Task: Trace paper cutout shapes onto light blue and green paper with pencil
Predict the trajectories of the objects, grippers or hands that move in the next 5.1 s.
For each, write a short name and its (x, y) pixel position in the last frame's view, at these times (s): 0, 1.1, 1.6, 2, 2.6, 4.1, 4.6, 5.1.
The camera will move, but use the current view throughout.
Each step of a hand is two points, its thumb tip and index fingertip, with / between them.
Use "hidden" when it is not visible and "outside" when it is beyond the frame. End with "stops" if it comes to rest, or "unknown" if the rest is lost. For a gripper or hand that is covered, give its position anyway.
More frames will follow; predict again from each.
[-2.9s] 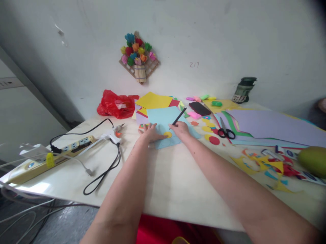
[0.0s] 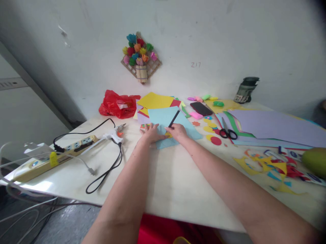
black pencil: (174, 120) (173, 120) (172, 120) (172, 120) (172, 120) (189, 114) (199, 115) (195, 116)
yellow paper circle cutout: (168, 135) (168, 135) (168, 135) (168, 135) (168, 135) (170, 135) (176, 131) (179, 131)
right hand: (165, 128)/(168, 130) (164, 129)/(167, 132) (164, 129)/(167, 132) (164, 129)/(167, 132) (164, 130)/(167, 133) (179, 115)/(177, 119) (187, 116)/(185, 121) (185, 118)/(183, 123)

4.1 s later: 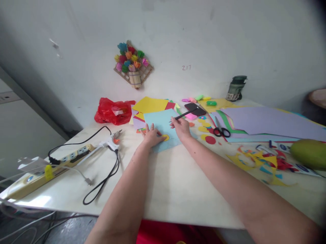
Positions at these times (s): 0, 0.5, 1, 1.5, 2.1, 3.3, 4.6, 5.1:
black pencil: (182, 116) (192, 117) (189, 118) (185, 118) (185, 118) (183, 118) (178, 121) (176, 121)
yellow paper circle cutout: (166, 138) (171, 134) (174, 134) (173, 134) (174, 134) (173, 135) stops
left hand: (166, 138)/(161, 137) (169, 131)/(166, 133) (172, 132)/(169, 134) (169, 129)/(167, 130) (171, 136)/(171, 131) (166, 136)/(169, 132) (173, 141)/(170, 133) (172, 142)/(170, 133)
right hand: (172, 118)/(171, 121) (181, 118)/(180, 123) (179, 121)/(178, 125) (176, 124)/(176, 128) (176, 124)/(176, 129) (175, 125)/(176, 129) (169, 130)/(172, 133) (168, 131)/(172, 133)

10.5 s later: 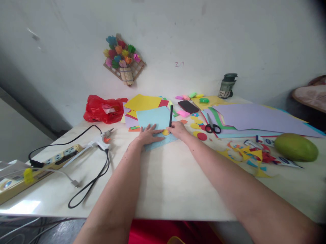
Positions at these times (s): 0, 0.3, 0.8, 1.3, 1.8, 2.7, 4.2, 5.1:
right hand: (167, 128)/(168, 130) (168, 128)/(169, 130) (169, 127)/(169, 130) (169, 124)/(170, 126) (163, 126)/(164, 129) stops

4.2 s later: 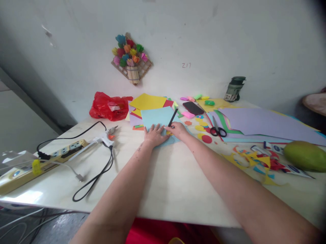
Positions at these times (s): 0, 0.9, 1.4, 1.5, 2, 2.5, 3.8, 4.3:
black pencil: (173, 119) (174, 118) (176, 118) (176, 118) (176, 118) (175, 118) (179, 118) (180, 117)
right hand: (165, 127)/(166, 129) (166, 126)/(169, 129) (167, 125)/(170, 129) (168, 125)/(170, 129) (168, 125)/(170, 129) (168, 126)/(171, 128) (171, 125)/(173, 127) (172, 125)/(174, 127)

